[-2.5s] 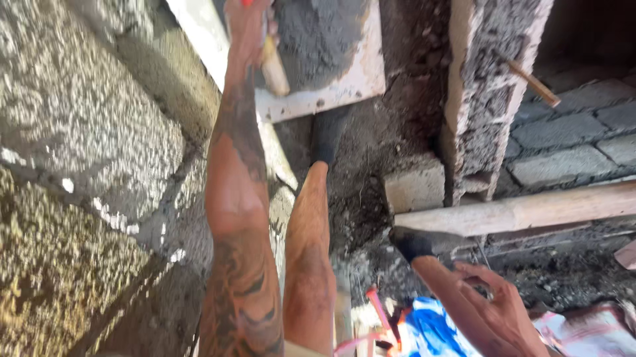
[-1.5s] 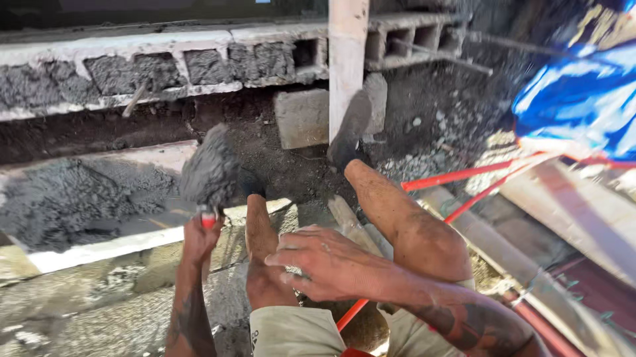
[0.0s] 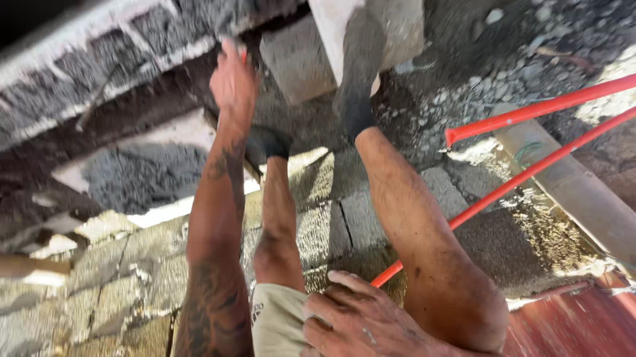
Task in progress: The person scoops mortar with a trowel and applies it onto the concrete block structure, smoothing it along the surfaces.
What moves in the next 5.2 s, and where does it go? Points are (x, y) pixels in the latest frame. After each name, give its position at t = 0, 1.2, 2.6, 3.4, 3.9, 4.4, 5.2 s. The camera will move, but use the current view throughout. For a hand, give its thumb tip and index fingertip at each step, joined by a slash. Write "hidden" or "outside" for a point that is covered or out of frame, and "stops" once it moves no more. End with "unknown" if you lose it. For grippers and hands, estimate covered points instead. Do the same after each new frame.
trowel with wooden handle and red collar: (240, 50) (251, 81) (290, 135) (182, 136) (189, 186) (264, 169) (263, 191)
left hand: (247, 61)/(223, 42) (257, 97)/(242, 88) (299, 149)/(284, 145) (184, 133)/(196, 136) (188, 184)/(197, 181) (271, 182)/(271, 179) (258, 182)/(264, 182)
right hand: (311, 349)/(321, 330) (313, 344)/(325, 327) (328, 340)/(332, 324) (216, 207)/(215, 201) (228, 198)/(229, 189) (228, 196)/(229, 187) (232, 189)/(232, 181)

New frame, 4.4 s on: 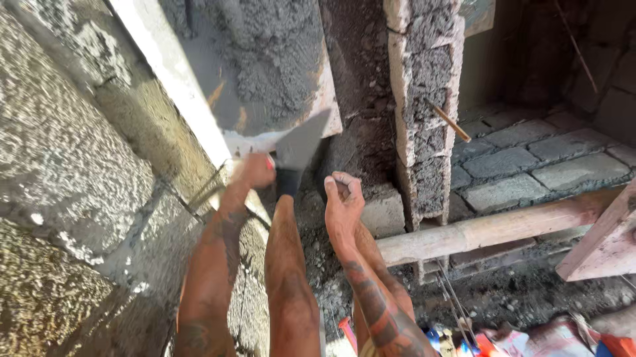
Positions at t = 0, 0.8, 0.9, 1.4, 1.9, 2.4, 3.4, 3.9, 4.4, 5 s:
trowel with wooden handle and red collar: (283, 156) (264, 164) (277, 149) (249, 56) (158, 179) (287, 179) (449, 198) (422, 196) (408, 205) (415, 234)
left hand: (270, 167)/(268, 162) (282, 161)/(278, 165) (294, 139)/(292, 145) (273, 55)/(268, 64) (183, 195)/(174, 195) (276, 203)/(269, 182) (438, 203)/(437, 199) (416, 202)/(411, 195) (403, 216)/(399, 203) (407, 252)/(406, 224)
right hand: (330, 179)/(336, 175) (341, 185)/(347, 180) (353, 185)/(358, 180) (359, 187)/(366, 180) (310, 281)/(316, 271) outside/(315, 351) outside/(316, 350) (306, 349)/(307, 339) (317, 345)/(317, 339) (323, 348)/(330, 341)

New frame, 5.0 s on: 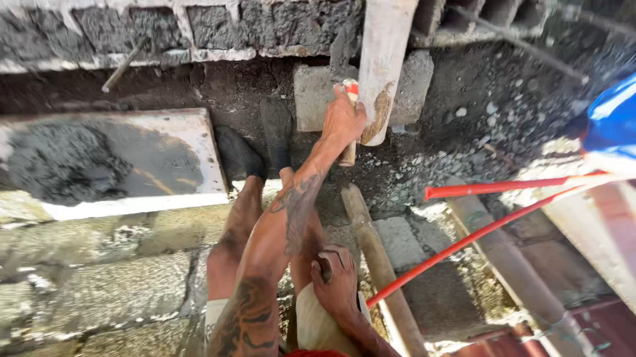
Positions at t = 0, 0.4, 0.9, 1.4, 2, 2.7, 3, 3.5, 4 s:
trowel with wooden handle and red collar: (348, 81) (346, 61) (304, 78) (301, 52) (304, 74) (265, 144) (242, 199) (217, 195) (195, 192)
left hand: (360, 105)/(333, 86) (350, 86)/(336, 64) (294, 110)/(296, 91) (287, 74)/(295, 50) (316, 91)/(301, 70) (281, 168)/(266, 150) (252, 199)/(248, 197) (175, 192)/(174, 198) (199, 188)/(194, 192)
right hand: (317, 265)/(323, 255) (331, 261)/(336, 253) (330, 258)/(335, 251) (330, 255)/(335, 246) (336, 252)/(341, 245) (349, 248)/(351, 239) (324, 240)/(327, 230) (277, 222)/(271, 213) (277, 207)/(272, 194)

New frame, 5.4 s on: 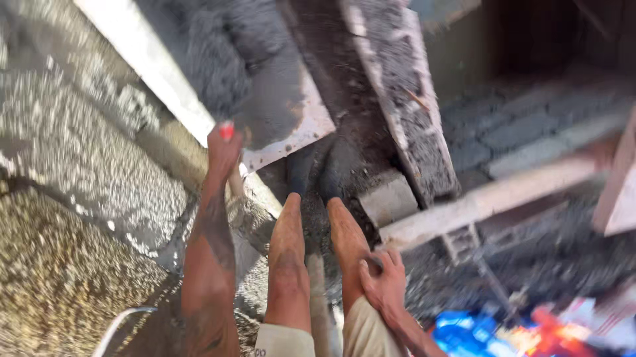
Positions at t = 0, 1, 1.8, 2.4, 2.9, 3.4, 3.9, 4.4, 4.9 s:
trowel with wooden handle and red collar: (227, 123) (407, 135) (434, 144) (413, 150) (385, 182) (401, 196) (417, 178) (399, 178) (421, 170)
left hand: (240, 133)/(233, 127) (398, 142)/(398, 128) (425, 155)/(420, 141) (407, 164)/(402, 151) (388, 197)/(375, 187) (403, 208)/(394, 193) (411, 189)/(408, 174) (391, 188)/(391, 179) (414, 180)/(413, 171)
right hand: (364, 263)/(371, 256) (314, 268)/(323, 266) (306, 261)/(311, 259) (314, 270)/(320, 268) (434, 223)/(432, 224) (438, 219)/(436, 219) stops

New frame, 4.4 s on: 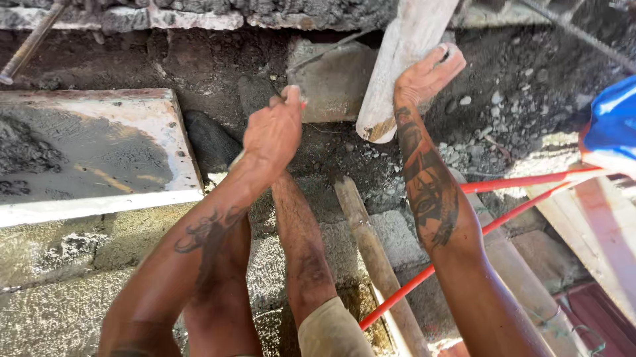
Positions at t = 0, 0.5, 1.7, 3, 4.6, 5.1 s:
trowel with wooden handle and red collar: (298, 81) (337, 26) (378, 53) (315, 90) (62, 157) (51, 153)
left hand: (296, 105)/(290, 94) (338, 51)/(331, 38) (400, 86)/(384, 78) (322, 135)/(309, 110) (65, 166)/(48, 166) (53, 147)/(55, 150)
right hand: (444, 50)/(448, 47) (448, 51)/(449, 48) (422, 55)/(437, 60) (477, 24)/(496, 19) (168, 136)/(167, 121) (172, 140)/(173, 125)

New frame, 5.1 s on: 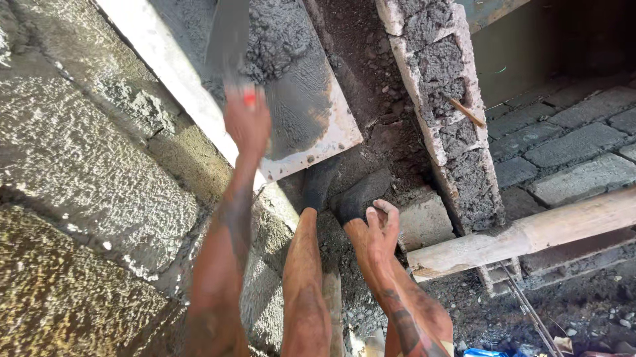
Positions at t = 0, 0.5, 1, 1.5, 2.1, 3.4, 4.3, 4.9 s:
trowel with wooden handle and red collar: (241, 83) (217, 88) (192, 93) (319, 61) (316, 42) (221, 131) (247, 151) (219, 186)
right hand: (374, 210)/(380, 202) (380, 212)/(383, 203) (371, 208)/(375, 201) (374, 207)/(378, 200) (372, 206)/(377, 199) (362, 208)/(365, 202) (362, 211)/(365, 204) (390, 290)/(395, 283)

